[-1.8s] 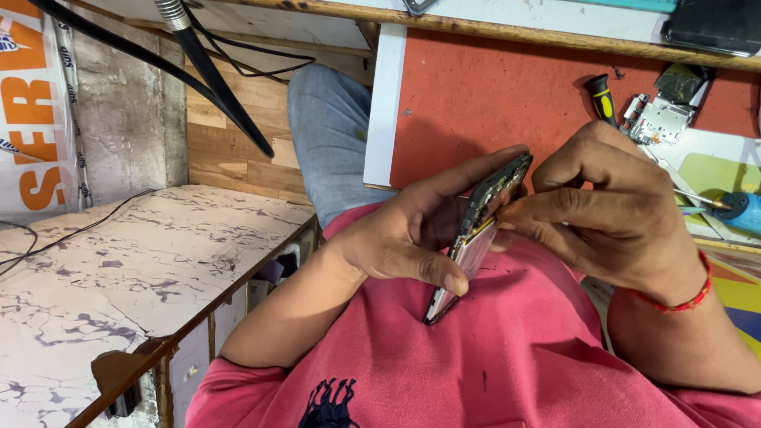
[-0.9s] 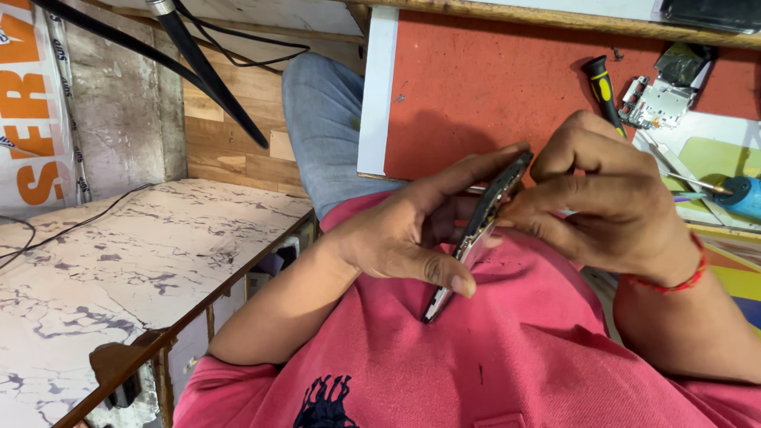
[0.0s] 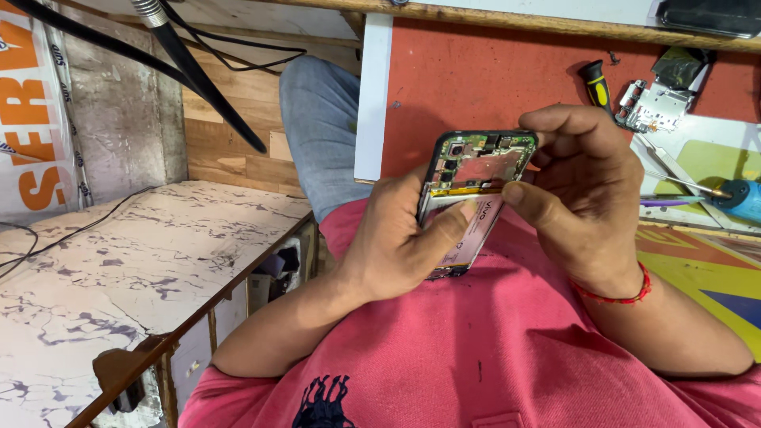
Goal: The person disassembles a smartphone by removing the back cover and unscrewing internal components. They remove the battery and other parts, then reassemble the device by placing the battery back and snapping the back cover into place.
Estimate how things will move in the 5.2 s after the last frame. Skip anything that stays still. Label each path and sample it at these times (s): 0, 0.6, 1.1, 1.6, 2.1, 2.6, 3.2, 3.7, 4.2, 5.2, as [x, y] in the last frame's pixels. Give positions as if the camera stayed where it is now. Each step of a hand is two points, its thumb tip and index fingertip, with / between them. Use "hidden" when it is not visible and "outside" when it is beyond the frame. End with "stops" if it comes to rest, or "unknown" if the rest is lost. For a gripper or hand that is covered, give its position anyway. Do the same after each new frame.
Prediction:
smartphone with back cover removed: [473, 202] [477, 197] [482, 198] [486, 184] [468, 189] [441, 231] [458, 220] [444, 207] [442, 207] [449, 197]
left hand: [468, 207]/[480, 182] [471, 213]/[482, 177] [478, 211]/[488, 172] [482, 214]/[491, 173] [455, 199]/[465, 160] [372, 242]/[437, 86] [439, 232]/[466, 119] [436, 195]/[430, 117] [438, 192]/[433, 126] [452, 170]/[445, 135]
right hand: [510, 189]/[537, 128] [494, 187]/[518, 142] [497, 190]/[517, 128] [486, 184]/[511, 138] [466, 200]/[506, 103] [482, 249]/[442, 212] [489, 232]/[459, 217] [486, 206]/[473, 213] [480, 207]/[479, 212] [487, 188]/[484, 199]

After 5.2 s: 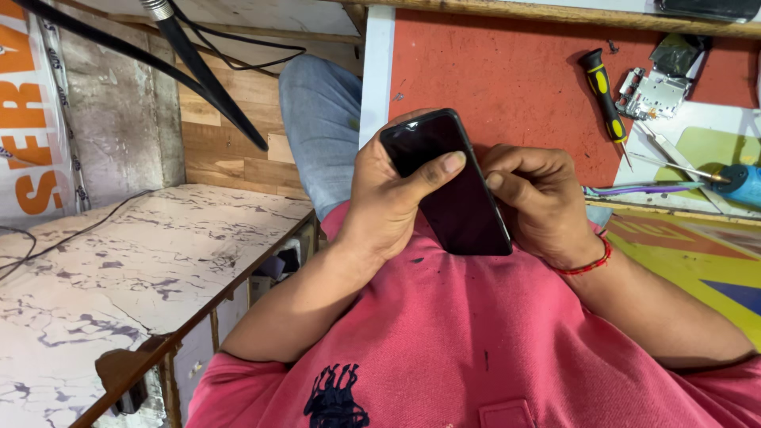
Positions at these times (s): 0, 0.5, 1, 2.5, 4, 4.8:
smartphone with back cover removed: [452, 188] [449, 184] [448, 180] [438, 150] [430, 175] [487, 199]
left hand: [455, 160]/[448, 126] [457, 155]/[450, 124] [454, 153]/[447, 122] [412, 116]/[410, 81] [383, 163]/[458, 95] [457, 183]/[515, 164]
right hand: [490, 179]/[487, 190] [494, 175]/[489, 187] [492, 173]/[488, 184] [494, 178]/[485, 126] [451, 261]/[454, 216] [514, 193]/[519, 175]

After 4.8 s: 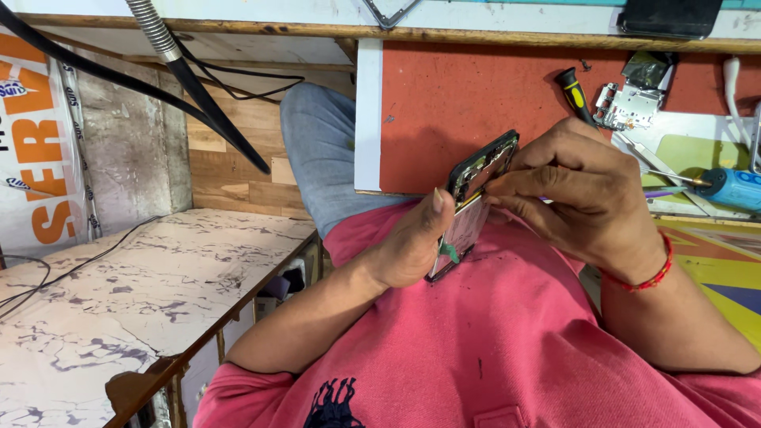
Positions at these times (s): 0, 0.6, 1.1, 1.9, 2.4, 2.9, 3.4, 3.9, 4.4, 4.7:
smartphone with back cover removed: [472, 207] [473, 207] [453, 192] [437, 144] [440, 181] [457, 193] [458, 196] [457, 196] [458, 196] [463, 199]
left hand: [440, 194]/[499, 173] [447, 195]/[499, 168] [415, 167]/[478, 132] [409, 148]/[413, 57] [426, 188]/[439, 86] [449, 172]/[446, 114] [451, 175]/[449, 123] [451, 175]/[450, 126] [452, 174]/[452, 126] [459, 179]/[463, 129]
right hand: [496, 201]/[498, 184] [502, 199]/[513, 191] [495, 190]/[475, 165] [460, 214]/[464, 157] [474, 229]/[473, 192] [492, 187]/[480, 194] [492, 194]/[482, 198] [488, 196]/[484, 200] [490, 198]/[482, 201] [501, 205]/[492, 203]

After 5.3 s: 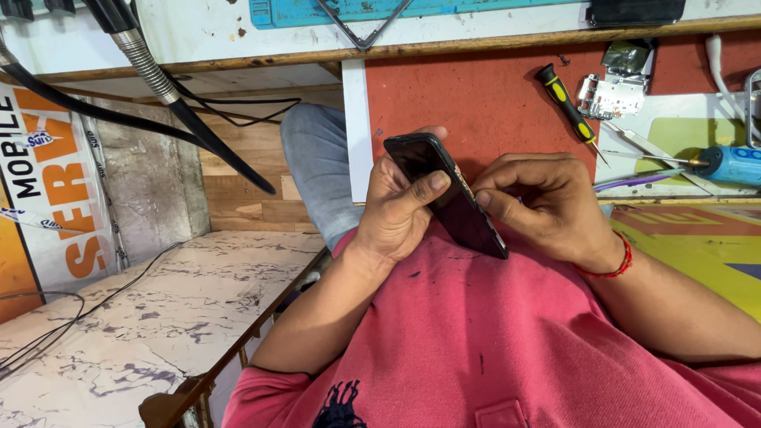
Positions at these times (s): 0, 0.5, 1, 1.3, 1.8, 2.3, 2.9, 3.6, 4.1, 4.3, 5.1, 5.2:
smartphone with back cover removed: [449, 199] [449, 199] [450, 199] [453, 197] [453, 196] [451, 196] [442, 182] [430, 175] [447, 168] [452, 169] [459, 173] [462, 170]
left hand: [442, 178]/[443, 132] [443, 180]/[444, 135] [444, 179]/[445, 138] [454, 173]/[450, 161] [452, 174]/[447, 161] [452, 172]/[445, 161] [438, 155]/[429, 145] [431, 149]/[420, 136] [406, 149]/[423, 130] [407, 156]/[425, 131] [434, 185]/[430, 132] [441, 189]/[436, 139]
right hand: [484, 197]/[479, 198] [484, 199]/[478, 198] [485, 199]/[480, 198] [489, 190]/[483, 196] [489, 188]/[483, 194] [488, 189]/[481, 192] [486, 193]/[467, 170] [475, 213]/[456, 173] [506, 198]/[468, 139] [511, 194]/[458, 143] [503, 193]/[452, 145] [502, 194]/[455, 144]

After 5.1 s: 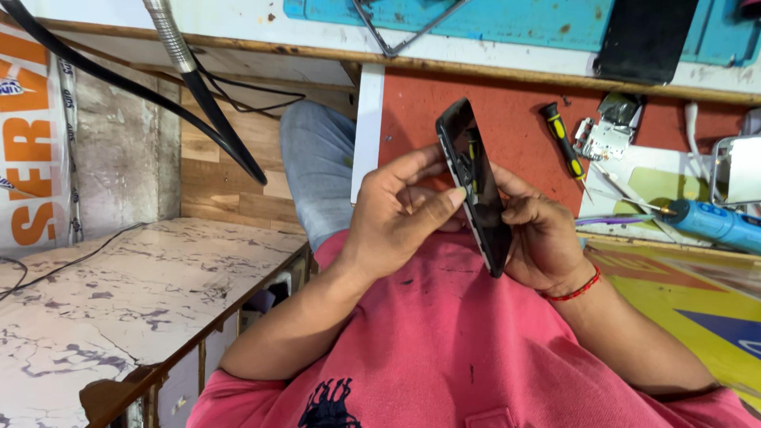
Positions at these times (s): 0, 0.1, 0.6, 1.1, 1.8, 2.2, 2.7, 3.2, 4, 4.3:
smartphone with back cover removed: [474, 188] [477, 186] [490, 194] [459, 162] [449, 168] [426, 171] [446, 178] [439, 172] [468, 215] [476, 221]
left hand: [455, 194]/[456, 144] [461, 200]/[460, 151] [480, 226]/[484, 165] [442, 169]/[441, 135] [462, 189]/[443, 122] [393, 158]/[440, 126] [396, 155]/[478, 147] [449, 191]/[429, 121] [446, 186]/[498, 169] [463, 200]/[507, 169]
right hand: [511, 213]/[467, 161] [509, 214]/[469, 160] [511, 215]/[489, 189] [495, 212]/[520, 142] [462, 251]/[532, 164] [477, 228]/[521, 178] [483, 238]/[542, 192] [456, 239]/[467, 197] [489, 212]/[500, 197] [500, 217]/[509, 200]

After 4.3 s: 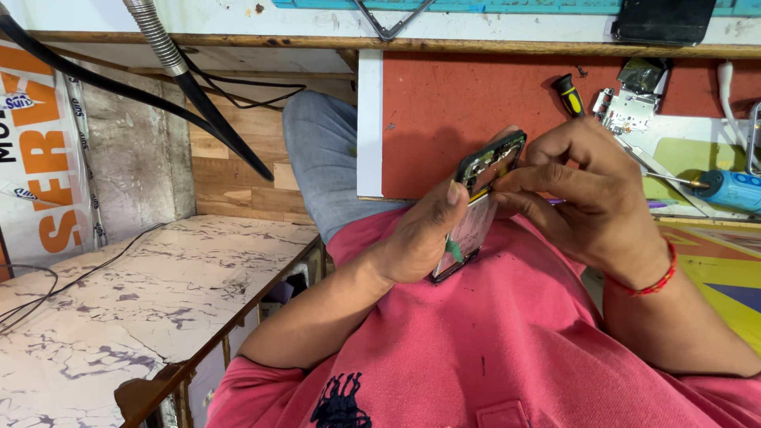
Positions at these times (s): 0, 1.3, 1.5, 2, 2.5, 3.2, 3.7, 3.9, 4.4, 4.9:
smartphone with back cover removed: [476, 207] [482, 205] [481, 202] [488, 198] [493, 195] [488, 193] [494, 195] [490, 194] stops
left hand: [459, 186]/[507, 150] [461, 190]/[503, 130] [460, 190]/[499, 130] [476, 196]/[507, 136] [485, 195]/[510, 136] [477, 186]/[503, 131] [486, 190]/[512, 133] [480, 185]/[505, 132] [472, 181]/[501, 128] [480, 183]/[504, 129]
right hand: [502, 201]/[510, 182] [510, 193]/[539, 189] [524, 187]/[568, 197] [503, 188]/[556, 205] [511, 192]/[550, 194] [502, 186]/[548, 195] [508, 194]/[554, 180] [506, 187]/[553, 191] [503, 187]/[545, 195] [503, 187]/[531, 203]

